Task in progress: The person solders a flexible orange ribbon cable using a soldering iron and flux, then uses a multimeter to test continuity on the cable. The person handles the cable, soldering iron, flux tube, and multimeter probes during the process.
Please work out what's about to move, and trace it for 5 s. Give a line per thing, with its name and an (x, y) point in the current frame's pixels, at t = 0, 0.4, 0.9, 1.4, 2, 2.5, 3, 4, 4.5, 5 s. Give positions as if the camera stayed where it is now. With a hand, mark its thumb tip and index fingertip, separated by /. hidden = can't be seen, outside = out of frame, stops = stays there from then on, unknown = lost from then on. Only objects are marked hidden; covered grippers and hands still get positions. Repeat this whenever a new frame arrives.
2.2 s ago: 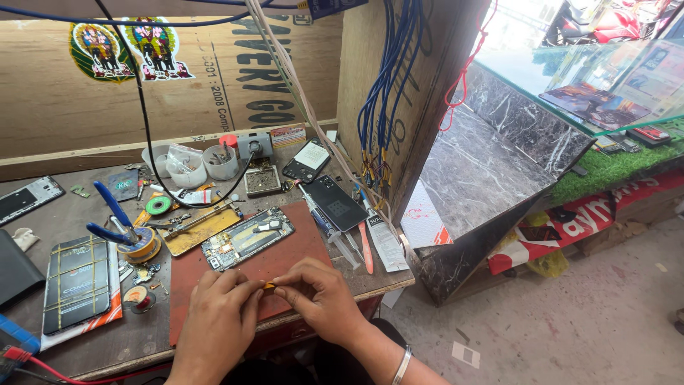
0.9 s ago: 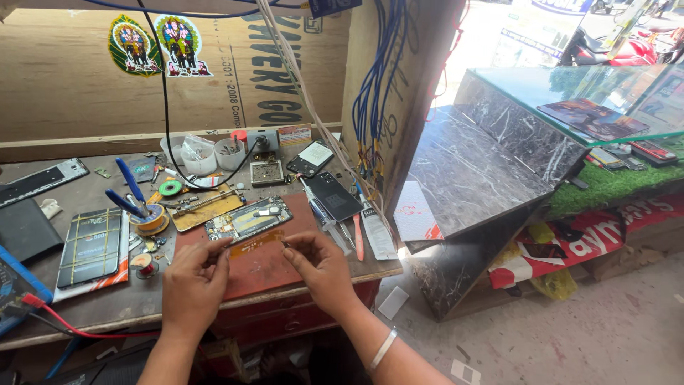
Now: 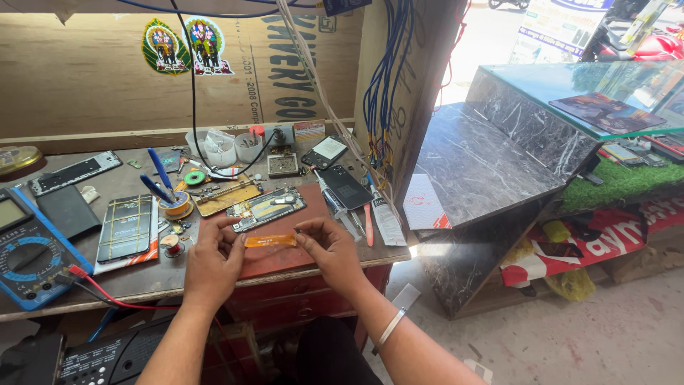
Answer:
orange flex ribbon cable: (270, 242) (268, 236) (255, 254) (249, 266) (264, 266) (264, 264) (266, 263) (276, 245) (272, 249) (272, 249)
left hand: (244, 237)/(237, 223) (239, 239)/(222, 214) (225, 250)/(200, 215) (216, 257)/(183, 225) (215, 260)/(182, 230) (223, 259)/(191, 227) (231, 258)/(200, 224) (255, 236)/(255, 240) (249, 234)/(249, 239) (250, 233)/(248, 242)
right hand: (300, 238)/(299, 230) (304, 234)/(297, 220) (239, 217)/(231, 213) (243, 221)/(240, 219) (238, 252)/(244, 245) (243, 250)/(247, 246) (247, 248)/(249, 244) (263, 223)/(267, 229) (264, 222)/(262, 229) (260, 227)/(259, 228)

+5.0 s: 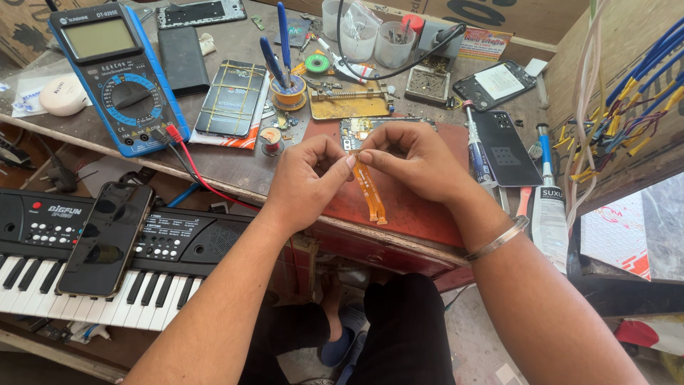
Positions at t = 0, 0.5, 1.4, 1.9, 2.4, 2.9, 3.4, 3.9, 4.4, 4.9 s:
orange flex ribbon cable: (369, 190) (366, 189) (363, 176) stops
left hand: (352, 161)/(346, 170) (349, 158)/(344, 168) (343, 145)/(341, 152) (345, 148)/(341, 154) (346, 148)/(341, 154) (347, 149)/(342, 154) (348, 149)/(344, 154) (349, 150)/(344, 157) (347, 148)/(344, 155) (345, 145)/(339, 153)
right hand: (366, 158)/(364, 157) (383, 140)/(374, 143) (370, 142)/(363, 129) (368, 144)/(368, 125) (368, 144)/(368, 124) (369, 145)/(370, 125) (368, 145)/(369, 126) (370, 146)/(373, 129) (373, 141)/(374, 126) (381, 131)/(374, 122)

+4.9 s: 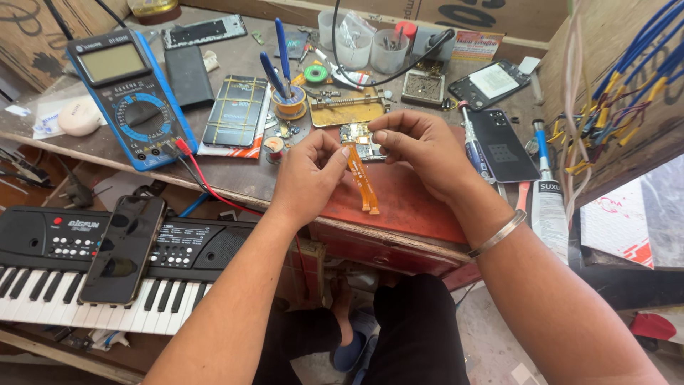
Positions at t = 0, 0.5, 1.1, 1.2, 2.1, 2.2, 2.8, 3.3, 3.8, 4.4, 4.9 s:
orange flex ribbon cable: (362, 180) (363, 169) (371, 160) (370, 161) (394, 171) (394, 171) (390, 175) (389, 174) (389, 174) (385, 181) (386, 190)
left hand: (346, 150)/(340, 158) (345, 141)/(346, 148) (350, 165)/(349, 153) (353, 173)/(352, 161) (362, 200)/(369, 190) (362, 200)/(370, 190) (362, 201)/(368, 195) (364, 201)/(368, 196) (364, 201)/(366, 195) (364, 203)/(362, 198) (368, 222)/(369, 217)
right hand: (380, 135)/(373, 126) (398, 151)/(391, 147) (379, 172)/(378, 161) (386, 174)/(385, 163) (402, 182)/(399, 173) (402, 181)/(400, 173) (400, 180)/(401, 172) (399, 179)/(401, 170) (398, 180)/(400, 170) (413, 182)/(403, 169) (415, 178)/(406, 167)

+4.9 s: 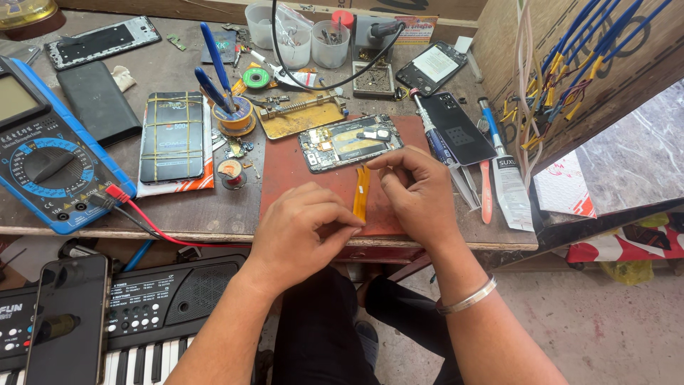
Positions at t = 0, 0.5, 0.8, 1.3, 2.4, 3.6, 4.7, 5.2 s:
left hand: (351, 230)/(351, 225) (352, 220)/(348, 213) (353, 220)/(347, 215) (353, 221)/(346, 215) (349, 224)/(342, 218) (353, 223)/(344, 218) (328, 200)/(333, 193) (306, 213)/(308, 199)
right hand: (386, 175)/(375, 166) (388, 175)/(375, 166) (381, 166)/(374, 158) (374, 170)/(368, 167) (372, 170)/(367, 165) (399, 162)/(385, 146) (406, 158)/(400, 150) (404, 163)/(404, 155)

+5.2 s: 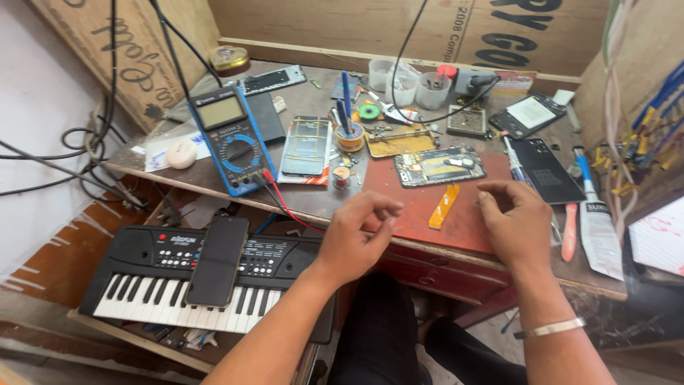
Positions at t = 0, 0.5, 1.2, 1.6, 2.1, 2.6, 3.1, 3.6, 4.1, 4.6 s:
left hand: (388, 216)/(392, 204) (249, 158)/(235, 147) (248, 150)/(239, 156) (245, 149)/(238, 156) (244, 151)/(236, 147) (237, 142)/(239, 142) (253, 145)/(246, 146) (248, 156)/(239, 152) (246, 133)/(245, 130) (247, 150)/(235, 151)
right hand: (484, 194)/(485, 188) (483, 193)/(484, 185) (485, 192)/(485, 185) (485, 192)/(484, 185) (481, 187)/(480, 182) (477, 185)/(476, 179) (480, 185)/(480, 180) (482, 184)/(482, 178) (476, 183)/(477, 177) (474, 184)/(474, 179)

